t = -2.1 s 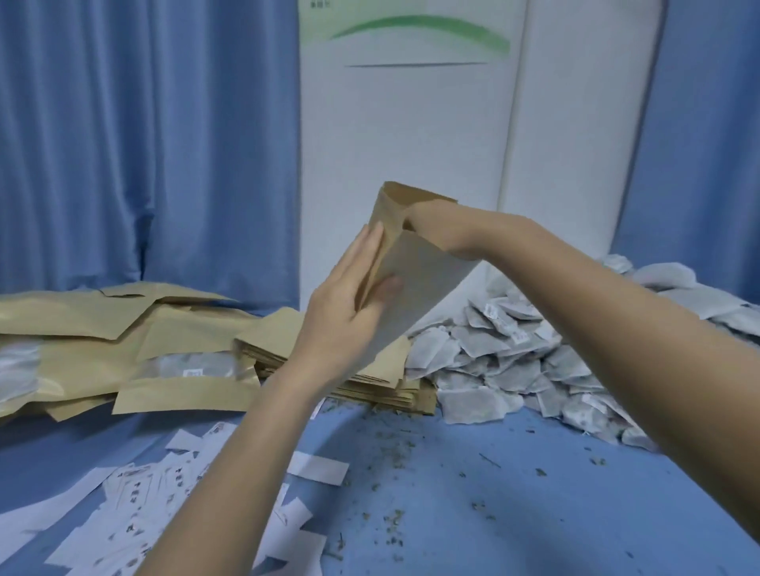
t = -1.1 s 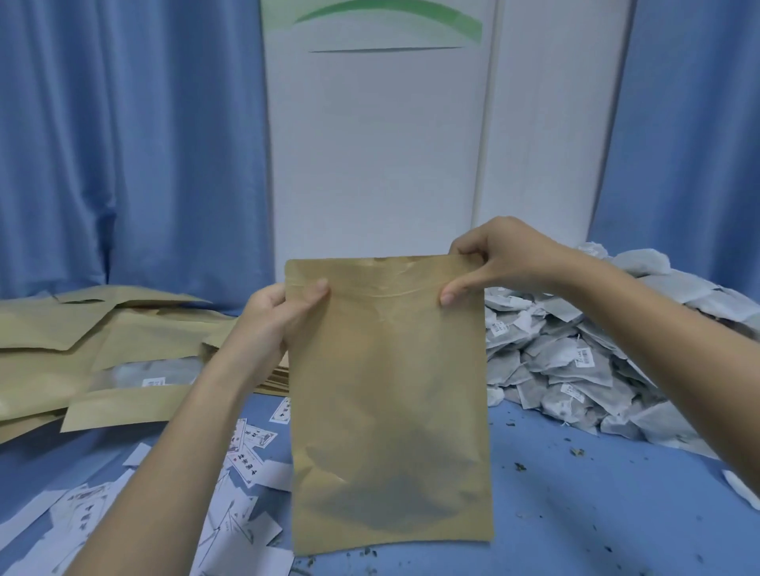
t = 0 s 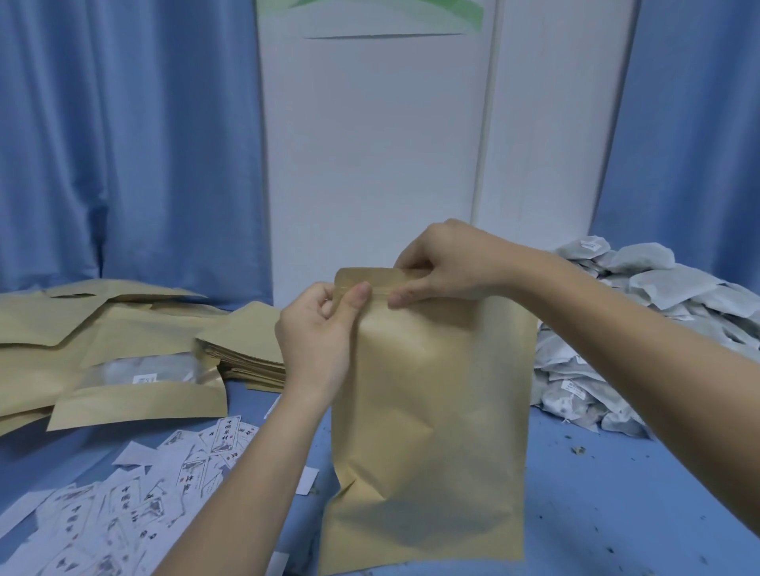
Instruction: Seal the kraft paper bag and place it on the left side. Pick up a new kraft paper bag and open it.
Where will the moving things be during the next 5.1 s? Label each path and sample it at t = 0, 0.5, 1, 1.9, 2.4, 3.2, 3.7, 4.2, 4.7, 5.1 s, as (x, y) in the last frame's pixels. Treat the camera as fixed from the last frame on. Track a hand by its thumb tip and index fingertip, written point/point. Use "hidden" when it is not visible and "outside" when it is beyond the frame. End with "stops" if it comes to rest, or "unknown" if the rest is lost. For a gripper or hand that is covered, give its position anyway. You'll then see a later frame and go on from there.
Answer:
kraft paper bag: (427, 422) (431, 419) (415, 403) (426, 414) (426, 422) (408, 411) (388, 375) (93, 288) stops
kraft paper bag: (247, 329) (247, 329) (247, 329) (247, 329) (247, 329) (247, 329) (247, 329) (247, 329) (284, 328) (279, 337)
left hand: (365, 279)/(349, 312) (367, 278)/(338, 323) (365, 283)/(355, 283) (375, 285)/(368, 295) (340, 288)/(334, 332) (378, 372)/(354, 346) (326, 339)/(347, 361) (187, 344)/(215, 341) (271, 360)/(276, 374) (301, 363)/(305, 359)
right hand: (383, 295)/(414, 295) (401, 302)/(433, 289) (423, 293)/(452, 288) (385, 250)/(434, 287) (412, 242)/(452, 286) (476, 231)/(476, 275) (442, 378)/(432, 361) (202, 298)/(197, 313) (299, 380)/(320, 343) (324, 401)/(311, 379)

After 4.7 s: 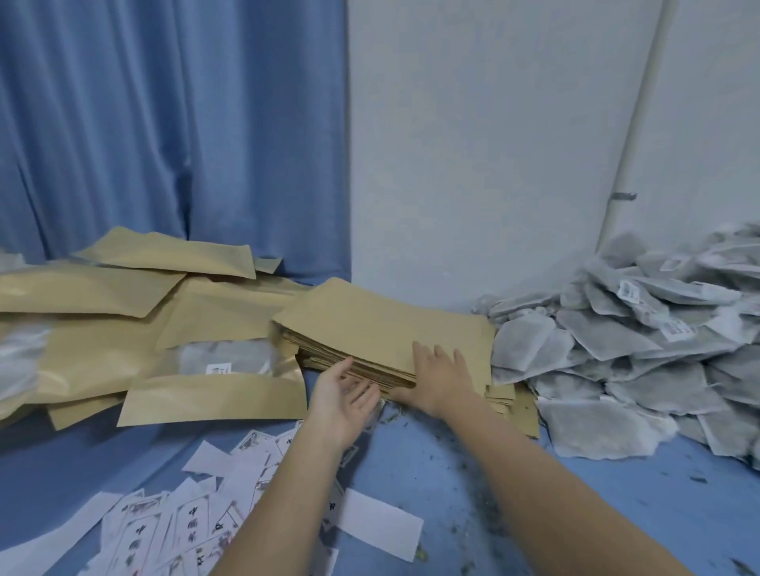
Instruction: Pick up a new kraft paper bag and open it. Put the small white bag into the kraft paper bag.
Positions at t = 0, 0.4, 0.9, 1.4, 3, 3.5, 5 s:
kraft paper bag: (386, 329) (392, 355) hidden (488, 557) outside (494, 558) (615, 559)
left hand: (359, 358)/(363, 374) (399, 370)/(402, 361) (333, 422)/(390, 318) (427, 559)/(413, 447) (456, 435)/(468, 480) (526, 431)/(514, 439) (585, 481)/(652, 427)
right hand: (389, 382)/(414, 337) (428, 422)/(411, 391) (594, 314)/(520, 319) (521, 424)/(508, 419) (518, 437)/(530, 478) (533, 449)/(539, 467) unknown

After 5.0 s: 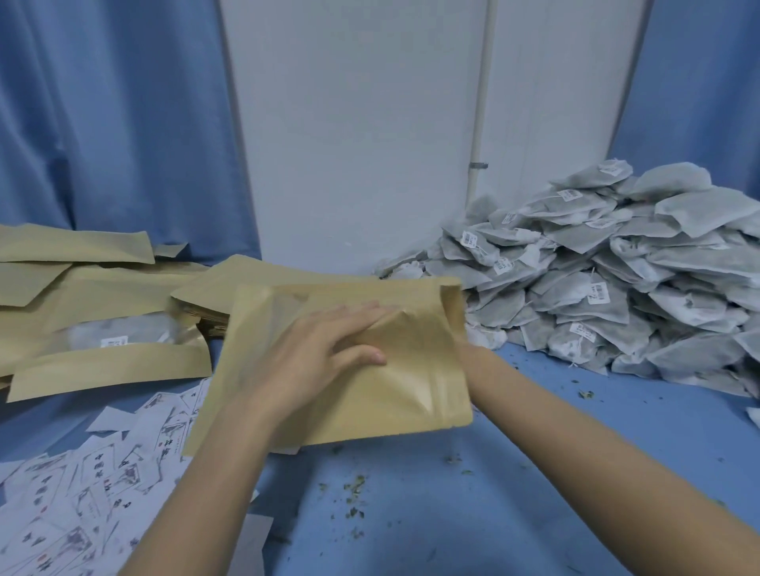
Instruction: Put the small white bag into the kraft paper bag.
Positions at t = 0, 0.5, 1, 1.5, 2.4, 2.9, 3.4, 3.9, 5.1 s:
kraft paper bag: (338, 362) (322, 348) (309, 345) (306, 337) (296, 332) (301, 332) (291, 332) (331, 330) (312, 331)
small white sachet: (484, 336) (452, 341) (460, 308) hidden hidden hidden hidden hidden hidden
small white sachet: (409, 286) (409, 286) (409, 286) (409, 286) (411, 267) hidden hidden hidden hidden
small white sachet: hidden (454, 276) (454, 276) (454, 276) (454, 276) (454, 276) (454, 276) (454, 276) (407, 286)
left hand: (385, 356)/(407, 308) (375, 333)/(382, 291) (366, 327)/(367, 284) (363, 318)/(360, 274) (348, 311)/(334, 267) (351, 315)/(346, 275) (344, 313)/(334, 271) (379, 316)/(378, 274) (361, 313)/(355, 271)

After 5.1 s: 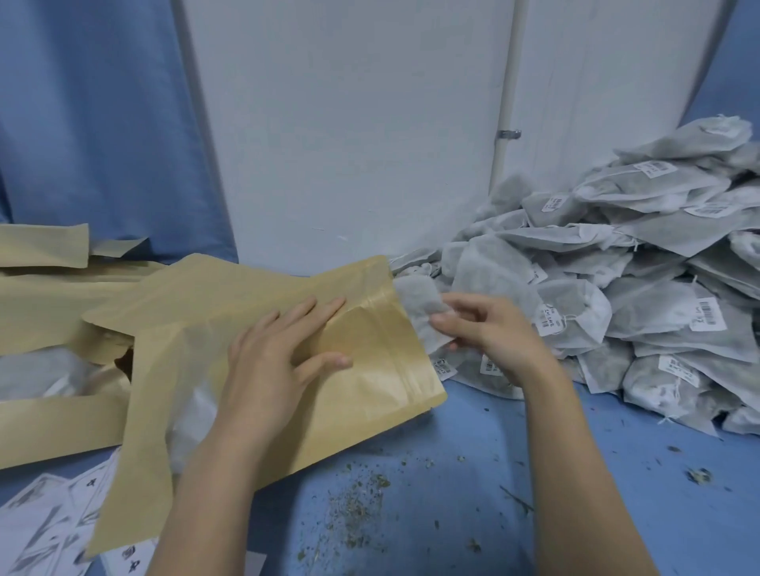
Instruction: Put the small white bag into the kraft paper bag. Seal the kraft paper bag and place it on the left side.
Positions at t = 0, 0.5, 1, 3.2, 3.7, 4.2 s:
kraft paper bag: (271, 390) (283, 384) (280, 384) outside outside outside
left hand: (351, 354)/(341, 288) (365, 362)/(357, 292) (364, 365)/(353, 292) outside outside outside
right hand: (429, 323)/(424, 299) (424, 343)/(427, 332) (492, 391)/(496, 338) outside outside/(231, 545) outside

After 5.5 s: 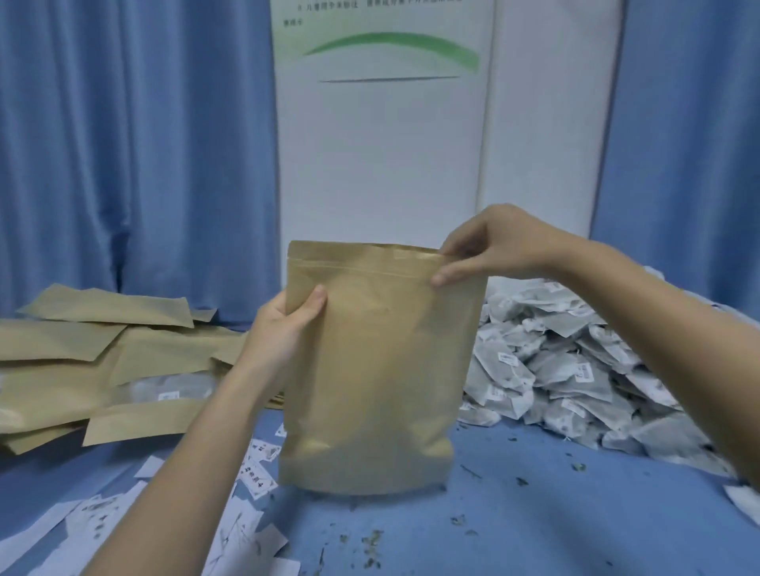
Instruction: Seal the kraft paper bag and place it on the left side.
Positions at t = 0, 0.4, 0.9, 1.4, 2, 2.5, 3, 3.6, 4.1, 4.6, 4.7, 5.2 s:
kraft paper bag: (378, 368) (439, 403) (466, 403) (477, 404) (490, 415) (465, 402) (461, 389) (471, 408) (460, 375) (90, 337) stops
kraft paper bag: (232, 348) (232, 348) (232, 348) (232, 348) (232, 348) (232, 348) (232, 348) (232, 348) (232, 348) (232, 348) (232, 348) (301, 355)
left hand: (326, 284)/(337, 286) (384, 272)/(395, 286) (405, 285)/(408, 299) (408, 289)/(402, 315) (404, 304)/(394, 325) (381, 297)/(372, 315) (374, 292)/(369, 309) (419, 375)/(403, 358) (394, 367)/(410, 375) (189, 362)/(229, 362) (198, 367)/(224, 370) (266, 386)/(267, 391)
right hand: (425, 282)/(440, 278) (475, 294)/(482, 283) (416, 295)/(428, 295) (417, 297)/(443, 300) (435, 321)/(475, 304) (469, 313)/(500, 302) (486, 314)/(527, 307) (494, 301)/(515, 297) (509, 395)/(493, 391) (227, 308)/(220, 320) (213, 338)/(206, 350) (307, 405)/(322, 370)

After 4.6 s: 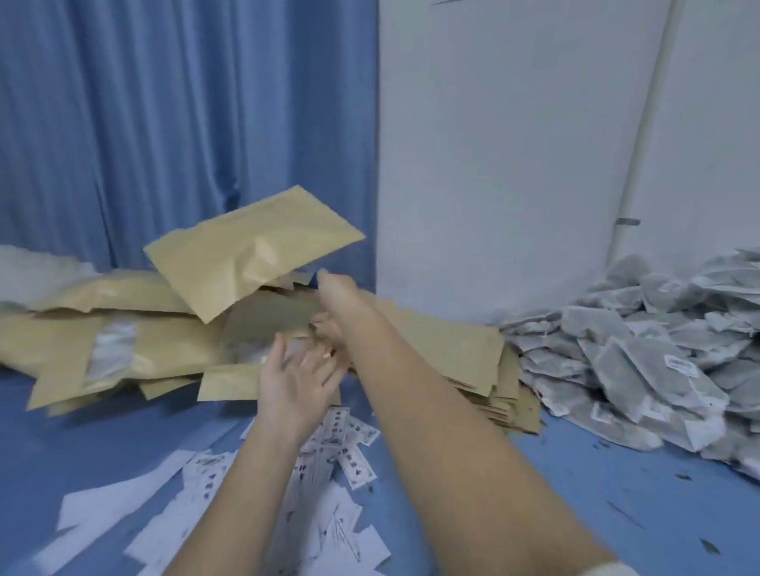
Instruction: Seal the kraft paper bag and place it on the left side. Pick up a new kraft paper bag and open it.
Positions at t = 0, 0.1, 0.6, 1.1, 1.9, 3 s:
kraft paper bag: (439, 342) (439, 342) (405, 336) (410, 345) (434, 356) (454, 421)
left hand: (286, 332)/(326, 335) (294, 337)/(320, 343) (361, 363)/(362, 367) (391, 347)/(398, 348) (344, 402)/(399, 339) (452, 337)/(453, 347)
right hand: (324, 274)/(317, 287) (310, 306)/(302, 318) (403, 386)/(420, 349) (416, 387)/(407, 372) (536, 301)/(530, 312) (460, 374)/(454, 375)

